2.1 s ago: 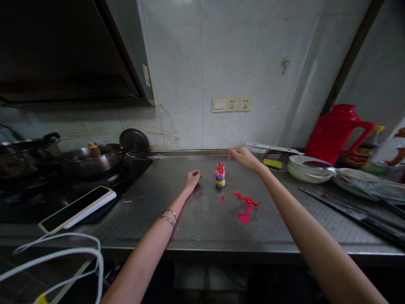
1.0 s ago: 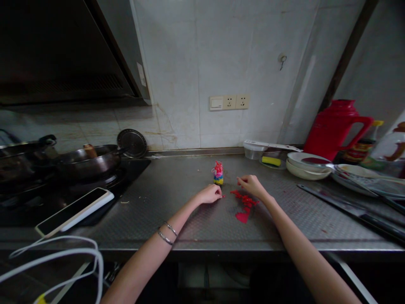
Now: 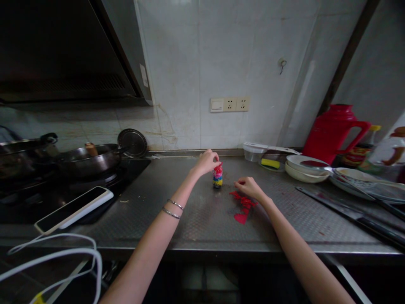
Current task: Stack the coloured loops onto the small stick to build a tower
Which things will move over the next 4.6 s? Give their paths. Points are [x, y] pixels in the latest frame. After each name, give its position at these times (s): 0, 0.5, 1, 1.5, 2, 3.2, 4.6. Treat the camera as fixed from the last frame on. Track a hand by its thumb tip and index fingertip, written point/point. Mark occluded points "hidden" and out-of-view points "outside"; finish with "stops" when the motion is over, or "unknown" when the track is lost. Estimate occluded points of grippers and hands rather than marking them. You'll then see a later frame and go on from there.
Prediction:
small red loop: [233, 194] [232, 193] [232, 194] [232, 190] [225, 165] hidden hidden
left hand: [221, 163]/[218, 161] [203, 169]/[202, 174] [202, 172]/[201, 178] [201, 172]/[201, 178] [201, 173]/[201, 179] [200, 173]/[201, 179] [246, 203]/[243, 203]
right hand: [236, 184]/[237, 189] [234, 196]/[231, 190] [235, 194]/[232, 196] [234, 189]/[232, 190] [226, 164]/[224, 164] [235, 174]/[235, 179] [237, 182]/[238, 188]

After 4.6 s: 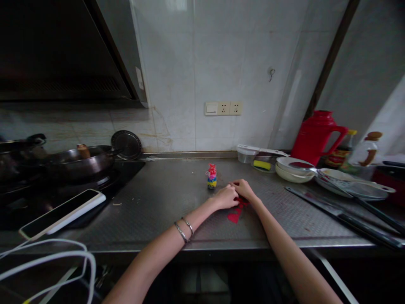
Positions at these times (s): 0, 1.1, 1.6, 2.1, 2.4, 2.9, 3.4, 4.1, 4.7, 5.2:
pinch of red loops: [240, 201] [218, 162] [213, 166] hidden hidden hidden hidden hidden hidden hidden
left hand: [239, 203]/[236, 203] [217, 163]/[217, 164] [213, 166]/[214, 166] [211, 165]/[211, 158] [212, 176]/[209, 164] [215, 182]/[215, 178] [215, 181]/[214, 178] [205, 189]/[203, 188] [206, 194]/[206, 195] [208, 196]/[208, 197]
right hand: [230, 183]/[231, 189] [229, 184]/[230, 189] [229, 184]/[230, 189] [229, 174]/[226, 173] [219, 168]/[214, 165] [212, 163]/[213, 170] [208, 161]/[212, 168] [238, 176]/[235, 176] [244, 206]/[237, 198] [247, 205]/[235, 196]

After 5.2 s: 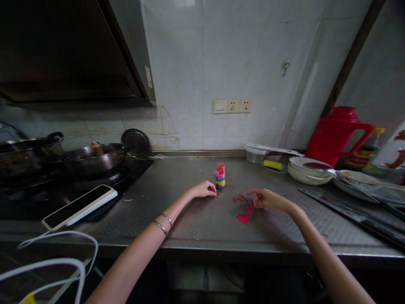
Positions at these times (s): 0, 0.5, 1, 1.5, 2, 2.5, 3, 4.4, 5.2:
small red loop: [217, 195] [213, 180] [221, 162] hidden hidden hidden hidden hidden hidden
pinch of red loops: [256, 200] [254, 198] [252, 191] [239, 170] [222, 157] hidden hidden hidden hidden
small red loop: [235, 200] [235, 200] [235, 200] [235, 200] [235, 200] [235, 200] [235, 200] [221, 163] hidden
pinch of red loops: hidden hidden [242, 197] [242, 197] [242, 197] [242, 197] [242, 197] [236, 189] [223, 164]
left hand: [216, 195]/[217, 196] [213, 180]/[213, 182] [220, 161]/[221, 162] [206, 165]/[208, 165] [203, 176]/[205, 177] [204, 176]/[206, 178] [226, 192]/[223, 193] [221, 163]/[222, 163] [226, 181]/[225, 175]
right hand: [258, 206]/[245, 196] [253, 201]/[246, 193] [254, 194]/[245, 185] [239, 174]/[234, 168] [222, 161]/[217, 156] [229, 158]/[227, 156] [245, 192]/[241, 188] [240, 192]/[234, 188] [225, 165]/[221, 165]

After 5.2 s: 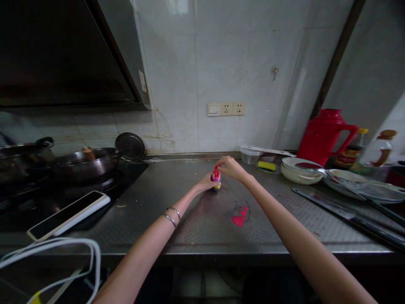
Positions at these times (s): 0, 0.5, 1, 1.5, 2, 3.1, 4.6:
small clear bottle of coloured loops: [216, 179] [215, 179] [216, 179] [212, 178] [208, 178] stops
pink lid with ring handle: hidden hidden hidden [218, 179] [215, 176] [213, 176] [207, 166]
left hand: [221, 184]/[220, 178] [220, 184]/[218, 179] [219, 183]/[218, 179] [217, 183]/[216, 176] [213, 183]/[214, 176] [212, 183]/[212, 177] [212, 184]/[211, 179]
right hand: [219, 168]/[215, 168] [214, 163]/[215, 170] [216, 162]/[216, 167] [228, 172]/[225, 172] [221, 180]/[218, 177] [212, 159]/[211, 163] [208, 169]/[204, 162]

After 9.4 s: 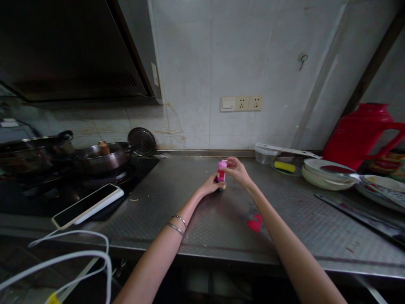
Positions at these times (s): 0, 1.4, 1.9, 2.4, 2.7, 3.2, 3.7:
right hand: [222, 169]/[224, 158] [235, 170]/[231, 158] [233, 172]/[231, 159] [234, 172]/[232, 159] [234, 173]/[231, 159] [224, 171]/[224, 161] [220, 170]/[226, 162]

